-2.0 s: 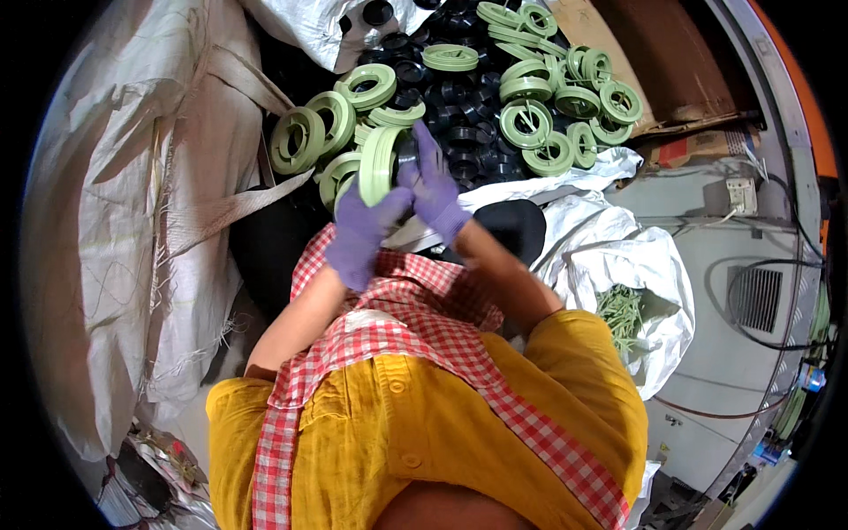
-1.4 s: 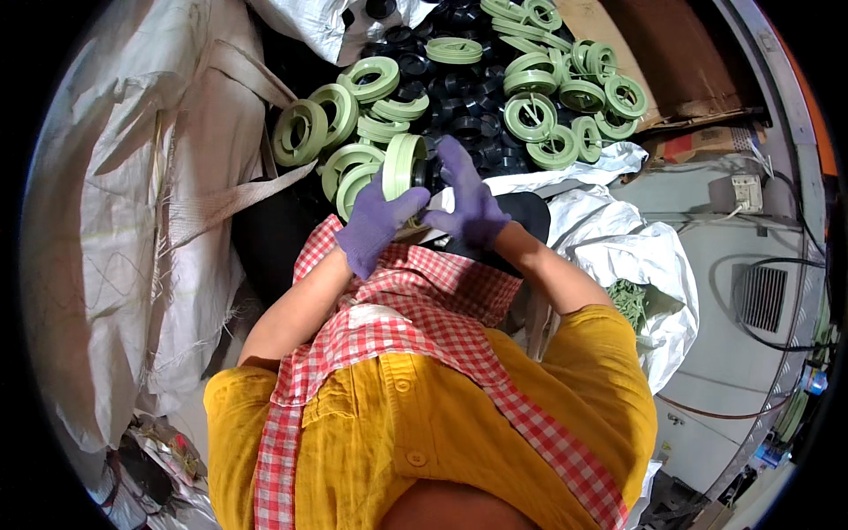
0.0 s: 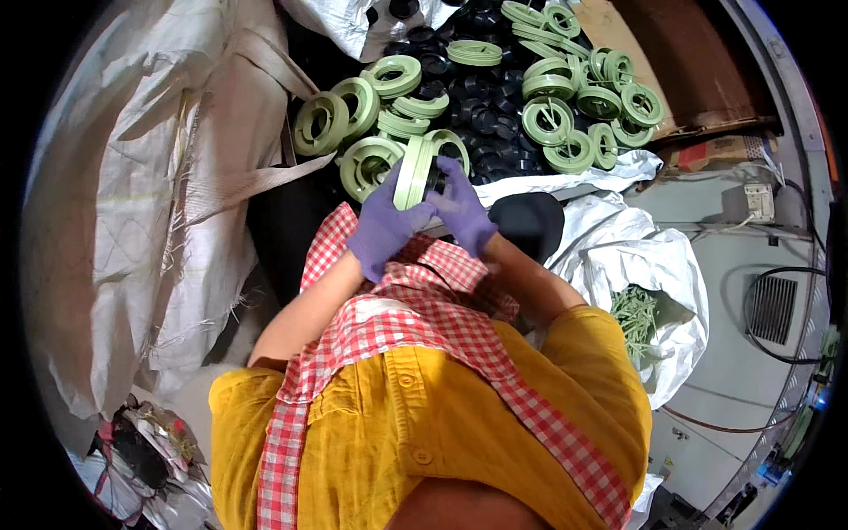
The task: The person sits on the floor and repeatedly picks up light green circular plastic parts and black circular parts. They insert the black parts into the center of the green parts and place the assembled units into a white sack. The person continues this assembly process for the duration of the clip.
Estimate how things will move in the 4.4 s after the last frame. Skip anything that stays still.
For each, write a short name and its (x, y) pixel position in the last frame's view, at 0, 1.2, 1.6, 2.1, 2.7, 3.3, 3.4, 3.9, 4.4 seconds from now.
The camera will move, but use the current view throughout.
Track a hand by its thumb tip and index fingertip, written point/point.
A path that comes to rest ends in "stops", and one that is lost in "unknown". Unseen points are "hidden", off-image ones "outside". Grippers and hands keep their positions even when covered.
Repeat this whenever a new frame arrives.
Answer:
light green plastic ring: (415, 174) (415, 206) (417, 177) (422, 146) (453, 145) stops
light green plastic ring: (321, 123) (321, 123) (321, 123) (321, 123) (316, 123) (422, 201) (427, 202) (427, 158) (475, 138)
black plastic cap: (435, 178) (430, 216) (434, 183) (437, 151) (461, 150) (461, 150) (461, 150) hidden hidden
black plastic cap: hidden hidden hidden hidden (495, 112) (438, 209) (442, 211) (443, 166) (480, 144)
left hand: (427, 206)/(416, 172) (432, 195)/(431, 199) (430, 204)/(423, 175) (434, 170)/(431, 154) (341, 140)/(312, 116) (431, 178)/(439, 182) (434, 187)/(445, 186) (442, 188)/(437, 165) (399, 134)/(375, 116)
right hand: (420, 200)/(425, 167) (429, 226)/(418, 198) (441, 188)/(432, 177) (455, 193)/(449, 196) (477, 119)/(498, 102) (441, 226)/(427, 200) (443, 228)/(428, 195) (454, 171)/(453, 158) (499, 162)/(515, 157)

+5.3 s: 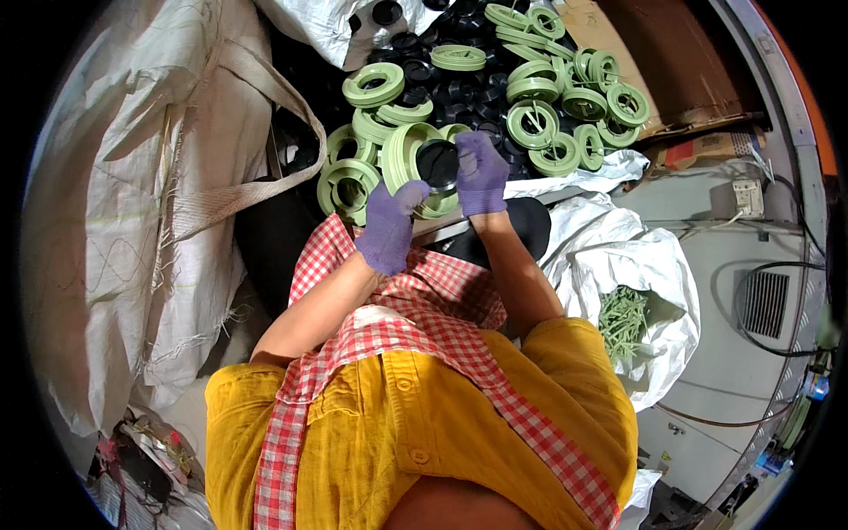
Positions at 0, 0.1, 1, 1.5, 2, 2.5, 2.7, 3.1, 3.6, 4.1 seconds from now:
light green plastic ring: (413, 162) (418, 162) (418, 202) (430, 174) (432, 177) (444, 173) (436, 185) (419, 207) (417, 215) (411, 236)
black plastic cap: (439, 162) (436, 163) (430, 212) (445, 183) (443, 186) (456, 182) (449, 199) (437, 210) (428, 226) hidden
left hand: (427, 190)/(427, 180) (431, 191)/(429, 174) (419, 206)/(433, 193) (439, 205)/(428, 165) (440, 200)/(434, 174) (445, 206)/(437, 160) (441, 216)/(436, 183) (430, 205)/(434, 197) (427, 200)/(423, 204) (425, 209)/(427, 211)
right hand: (462, 144)/(457, 140) (452, 149)/(450, 139) (435, 222)/(426, 209) (447, 178)/(437, 161) (452, 178)/(445, 182) (442, 193)/(439, 170) (438, 220)/(441, 191) (436, 232)/(435, 190) (441, 229)/(423, 212) (435, 242)/(416, 224)

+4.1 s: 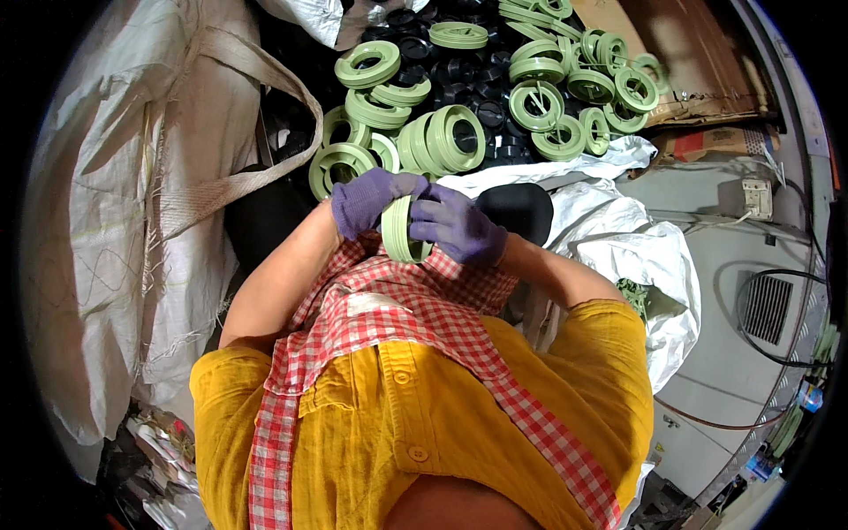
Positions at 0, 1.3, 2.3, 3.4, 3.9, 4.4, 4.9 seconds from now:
light green plastic ring: (411, 144) (411, 144) (411, 144) (411, 144) (411, 144) (426, 154) (427, 150)
light green plastic ring: (427, 142) (427, 142) (427, 142) (427, 142) (427, 142) (439, 149) (446, 148)
light green plastic ring: (405, 225) (427, 169) (469, 152) (469, 152) (469, 152) (464, 143) (482, 147)
light green plastic ring: (368, 64) (368, 64) (368, 64) (427, 175) (438, 176) (484, 135) (500, 145)
black plastic cap: hidden (444, 175) (470, 165) hidden hidden hidden hidden
black plastic cap: hidden hidden (492, 105) (447, 180) (457, 180) (494, 129) hidden
left hand: (421, 197)/(424, 198) (438, 196)/(435, 172) (420, 141)/(404, 124) (440, 208)/(435, 182) (453, 205)/(449, 182) (432, 121)/(403, 116) (455, 161)/(441, 133)
right hand: (432, 230)/(411, 212) (437, 197)/(435, 178) (487, 131)/(486, 103) (443, 179)/(442, 176) (453, 202)/(471, 160) (482, 124)/(504, 121) (485, 153)/(481, 140)

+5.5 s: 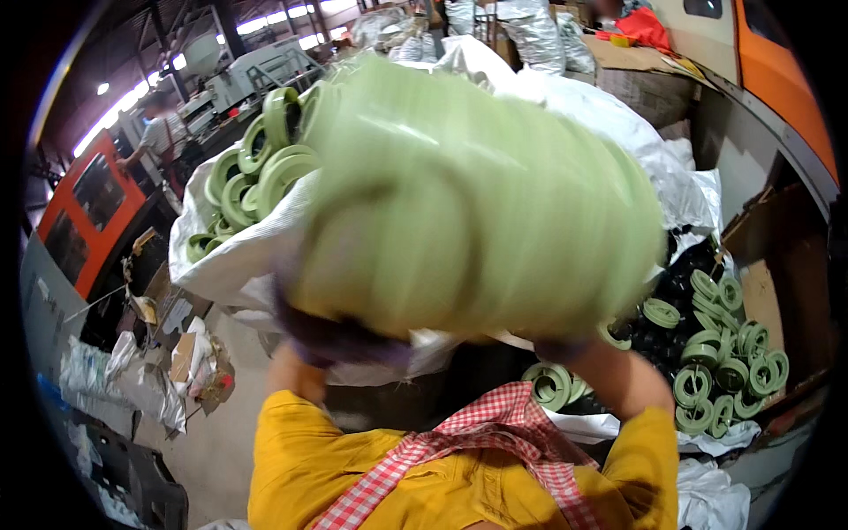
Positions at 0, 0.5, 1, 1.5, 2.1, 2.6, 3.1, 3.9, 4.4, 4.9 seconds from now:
light green plastic ring: (360, 192) (265, 186) hidden hidden hidden hidden hidden hidden hidden hidden
light green plastic ring: (437, 199) (290, 199) hidden hidden hidden hidden hidden hidden hidden hidden
light green plastic ring: (510, 215) (314, 204) hidden hidden hidden hidden hidden hidden hidden hidden
light green plastic ring: (545, 386) (545, 386) (545, 386) (553, 386) (573, 373) (594, 387) (593, 395) (623, 374) stops
light green plastic ring: (577, 347) (577, 347) (577, 347) (577, 347) (577, 347) (577, 347) (577, 347) (573, 346) (599, 370) (602, 387)
black plastic cap: hidden hidden hidden (624, 387) (625, 378) (602, 403) (594, 415) (621, 396) hidden hidden
black plastic cap: hidden hidden hidden hidden hidden hidden hidden (655, 388) (606, 383) (610, 396)
left hand: (383, 275)/(335, 157) (262, 214)/(267, 174) (416, 365)/(430, 338) (578, 408)/(563, 393) (579, 391)/(581, 379) (597, 412)/(600, 392) (596, 412)/(600, 404) (581, 370)/(579, 345) (598, 391)/(602, 378) (604, 407)/(609, 395)
right hand: (497, 239)/(506, 175) (379, 214)/(383, 195) (655, 141)/(654, 141) (610, 399)/(620, 381) (614, 385)/(624, 381) (595, 403)/(597, 398) (589, 414)/(589, 404) (645, 394)/(656, 391) (596, 398)/(617, 377) (617, 400)/(626, 384)

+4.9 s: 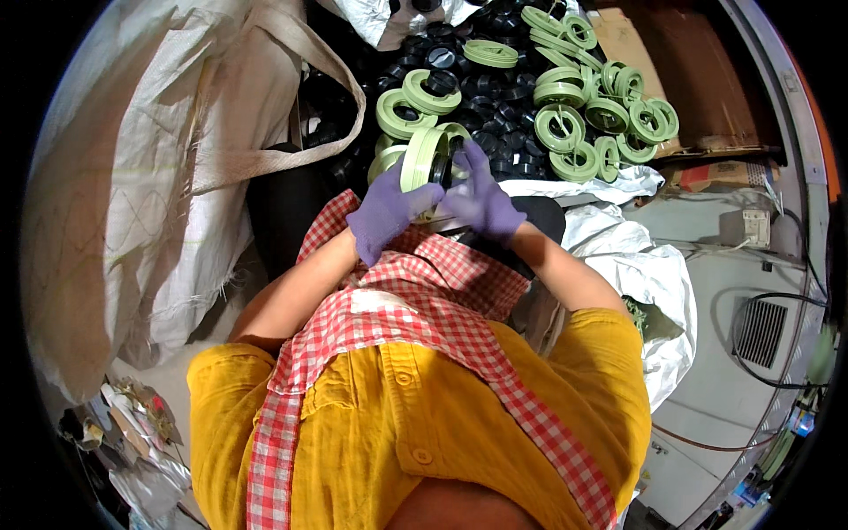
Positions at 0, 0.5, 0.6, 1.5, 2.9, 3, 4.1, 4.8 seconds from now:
light green plastic ring: (424, 163) (447, 137) (455, 144) (461, 138) stops
light green plastic ring: (404, 114) (404, 114) (404, 114) (438, 140) (481, 138) stops
light green plastic ring: (432, 90) (432, 90) (432, 90) (432, 90) (426, 97) (424, 98) (394, 76) (338, 110)
black plastic cap: (441, 170) (456, 144) (463, 150) hidden hidden hidden hidden hidden
black plastic cap: hidden hidden (505, 131) (457, 145) (489, 137) stops
left hand: (441, 188)/(440, 168) (445, 146)/(451, 143) (449, 148)/(450, 149) (454, 161)/(446, 143) (417, 129)/(423, 111) (417, 129)/(423, 112) (399, 108)/(404, 96) (343, 138)/(337, 124)
right hand: (454, 172)/(456, 146) (475, 162)/(481, 163) (495, 135)/(501, 138) (454, 142)/(455, 127) (493, 160)/(506, 153) (493, 163)/(506, 154) (412, 115)/(397, 91) (408, 113)/(419, 108)

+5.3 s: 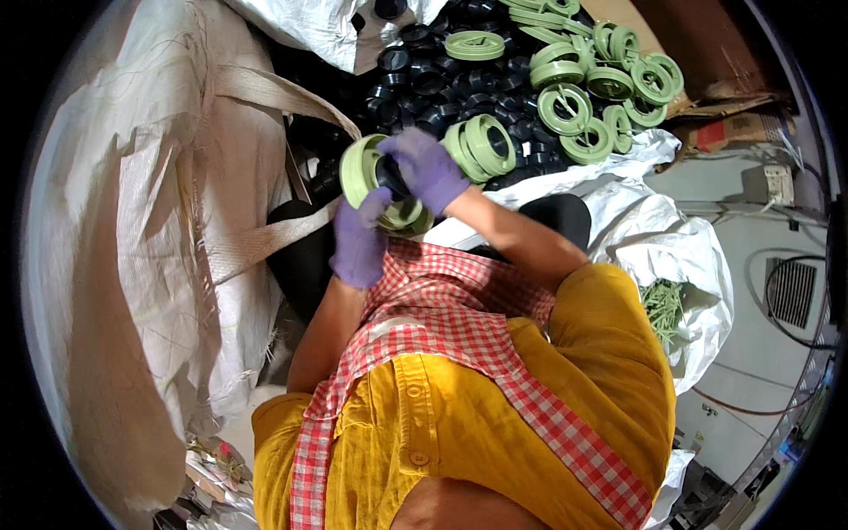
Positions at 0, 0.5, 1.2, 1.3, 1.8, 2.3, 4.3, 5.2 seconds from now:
light green plastic ring: (372, 178) (437, 233) (445, 244) (441, 206) (441, 220) (445, 179) hidden hidden
light green plastic ring: (408, 216) (408, 216) (408, 216) (408, 216) (408, 216) (408, 216) (408, 216) (404, 186)
black plastic cap: (391, 174) (450, 245) (459, 251) (458, 209) (459, 223) (464, 183) hidden hidden
left hand: (379, 191)/(377, 171) (445, 241)/(450, 216) (445, 213)/(459, 213) (457, 220)/(451, 200) (455, 215)/(456, 206) (464, 206)/(456, 187) unknown
right hand: (400, 150)/(389, 141) (456, 245)/(438, 225) (466, 257)/(455, 255) (458, 228)/(451, 204) (454, 236)/(453, 210) (475, 201)/(474, 166) outside (456, 195)/(459, 176)

